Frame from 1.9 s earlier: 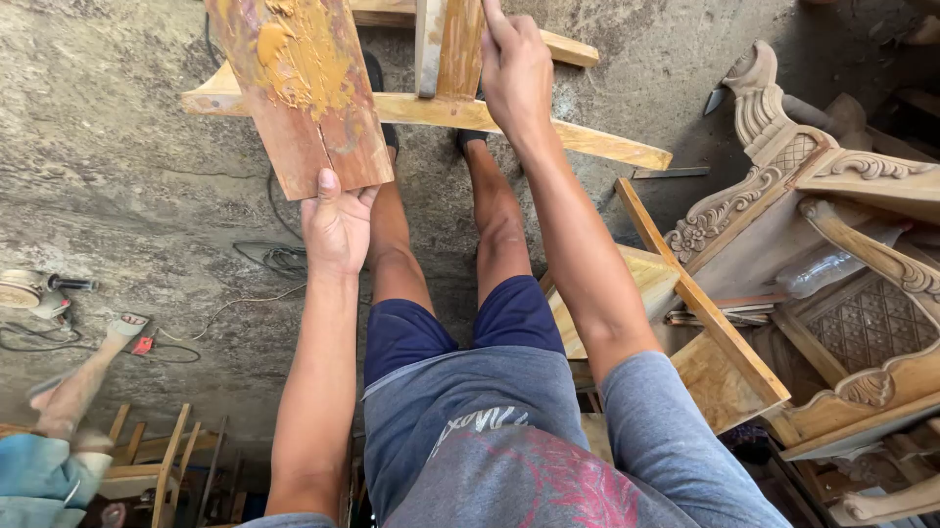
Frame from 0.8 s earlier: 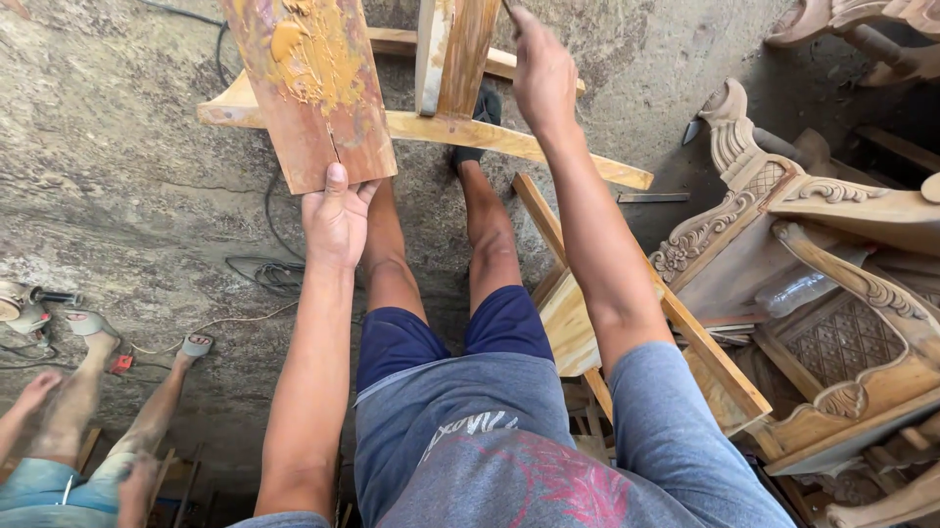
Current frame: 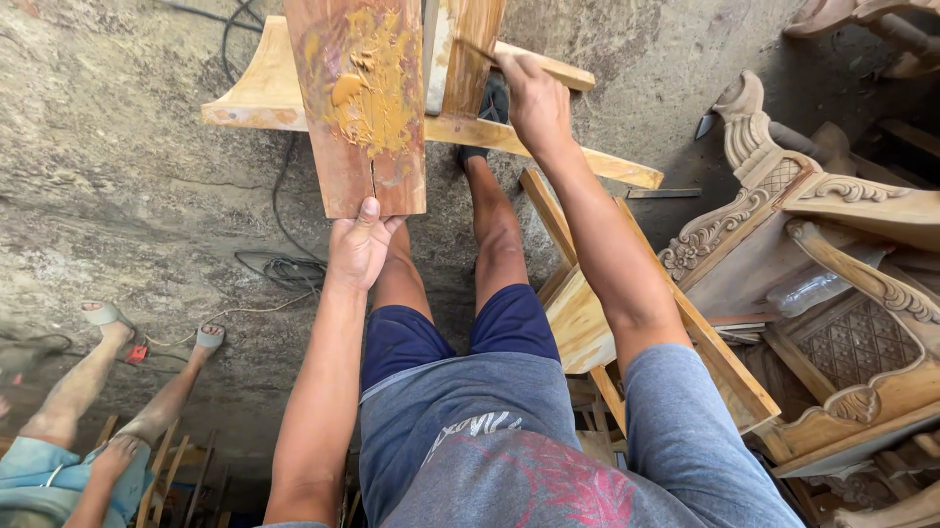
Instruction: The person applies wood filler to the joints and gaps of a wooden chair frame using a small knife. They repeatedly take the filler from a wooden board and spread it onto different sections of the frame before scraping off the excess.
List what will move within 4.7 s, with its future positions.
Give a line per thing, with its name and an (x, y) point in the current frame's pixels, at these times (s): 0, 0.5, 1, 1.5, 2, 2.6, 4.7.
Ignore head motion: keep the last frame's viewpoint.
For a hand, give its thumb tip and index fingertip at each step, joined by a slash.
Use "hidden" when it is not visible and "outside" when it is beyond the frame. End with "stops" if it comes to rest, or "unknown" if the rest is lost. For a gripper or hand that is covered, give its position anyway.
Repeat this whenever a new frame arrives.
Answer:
wooden board with orange filler: (361, 95) (394, 87) (443, 109) (445, 112) (433, 107) (401, 115) (416, 118)
small knife: (482, 54) (492, 92) (467, 145) (468, 147) (469, 158) hidden hidden
left hand: (370, 200)/(371, 166) (388, 174)/(390, 150) (429, 200)/(432, 179) (433, 197)/(434, 174) (426, 201)/(423, 175) (397, 203)/(381, 173) (408, 199)/(395, 175)
right hand: (522, 72)/(502, 47) (526, 112)/(511, 92) (493, 176)/(488, 149) (504, 173)/(495, 143) (500, 176)/(493, 149) outside (545, 23)/(541, 32)

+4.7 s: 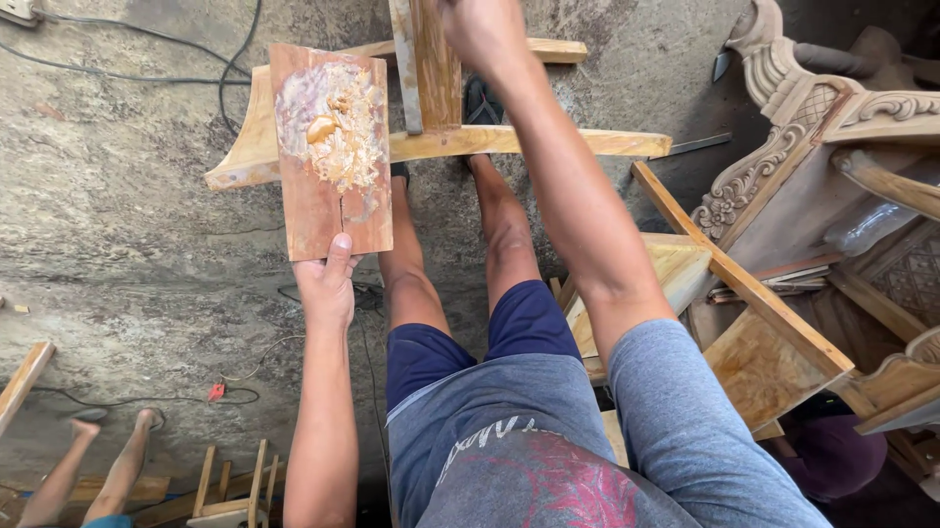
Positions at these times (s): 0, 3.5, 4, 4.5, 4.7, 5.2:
wooden board with orange filler: (333, 153) (318, 165) (299, 167) (301, 163) (303, 157) (294, 157)
left hand: (342, 237)/(332, 211) (341, 250)/(332, 229) (325, 252)/(313, 227) (327, 247)/(321, 223) stops

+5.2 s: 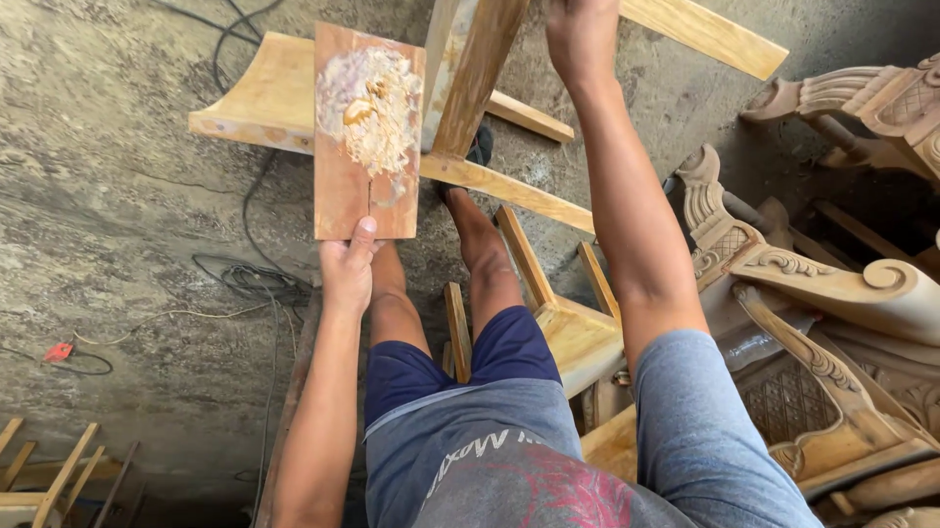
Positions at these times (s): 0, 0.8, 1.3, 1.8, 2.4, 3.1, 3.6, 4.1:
wooden board with orange filler: (369, 133) (357, 134) (413, 144) (420, 162) (394, 183) (413, 193) stops
small knife: hidden hidden (473, 186) (451, 171) (559, 93) (546, 78) (528, 90) hidden
left hand: (368, 221)/(367, 201) (362, 222)/(353, 196) (390, 230)/(390, 202) (392, 245)/(394, 223) (379, 238)/(379, 225) (393, 234)/(387, 226) (390, 232)/(390, 222) (391, 235)/(388, 230)

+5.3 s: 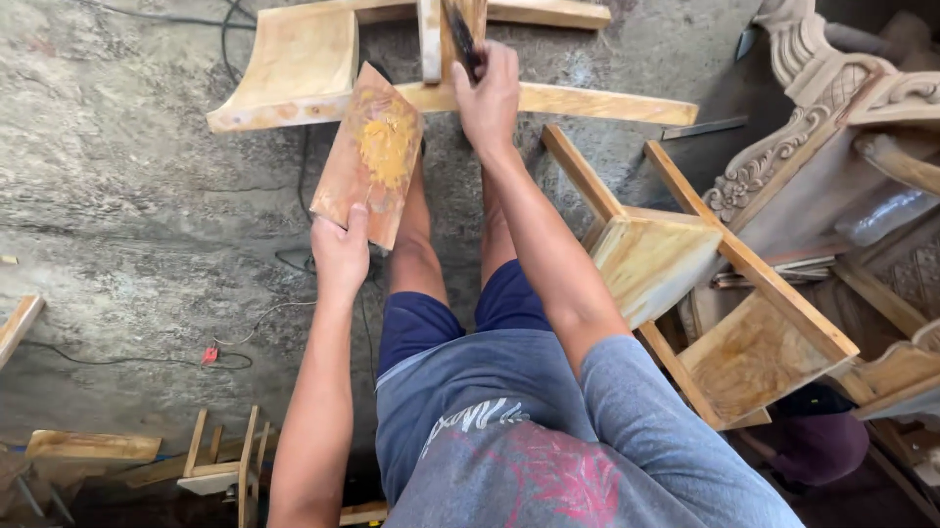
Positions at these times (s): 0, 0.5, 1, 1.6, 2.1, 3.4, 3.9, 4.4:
wooden board with orange filler: (369, 157) (368, 161) (368, 159) (376, 159) (379, 155) (389, 152) (377, 164) (369, 158)
small knife: (461, 37) hidden hidden (481, 74) (483, 69) (470, 82) (464, 70) (457, 58)
left hand: (359, 206)/(360, 198) (357, 210)/(357, 198) (357, 210)/(353, 195) (362, 207)/(360, 190) (364, 206)/(363, 194) (372, 201)/(366, 191) (359, 198)/(354, 191) (352, 183)/(349, 180)
right hand: (460, 71)/(478, 54) (492, 1)/(500, 4) (480, 23)/(482, 30) (488, 100)/(496, 66) (484, 88)/(471, 54) (476, 113)/(471, 83) unknown

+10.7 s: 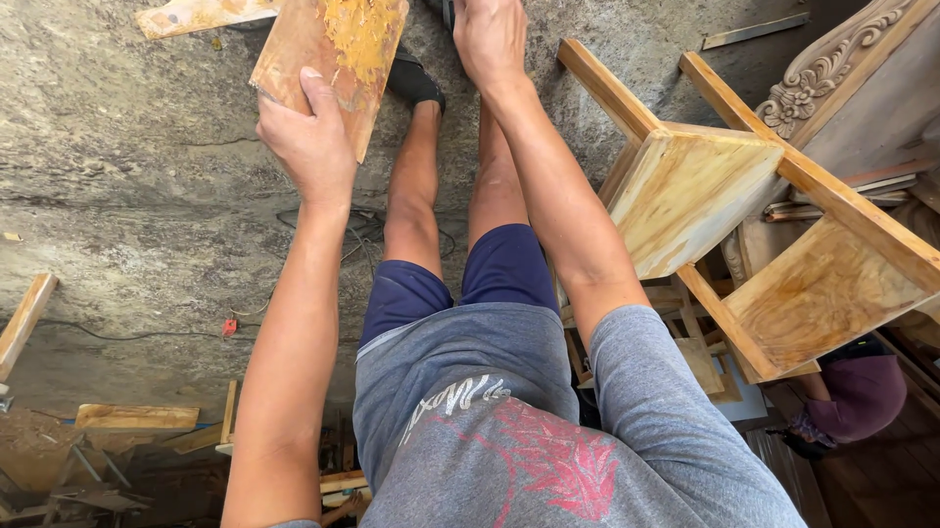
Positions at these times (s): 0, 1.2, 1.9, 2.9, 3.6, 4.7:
wooden board with orange filler: (332, 51) (344, 80) (410, 275) outside outside outside
small knife: (448, 13) outside (580, 287) outside outside (703, 329)
left hand: (308, 70)/(302, 74) (332, 113)/(317, 104) (381, 306)/(392, 284) outside outside/(317, 500) outside
right hand: (460, 1)/outside outside (585, 302)/(587, 288) outside outside (665, 376)/(706, 319)

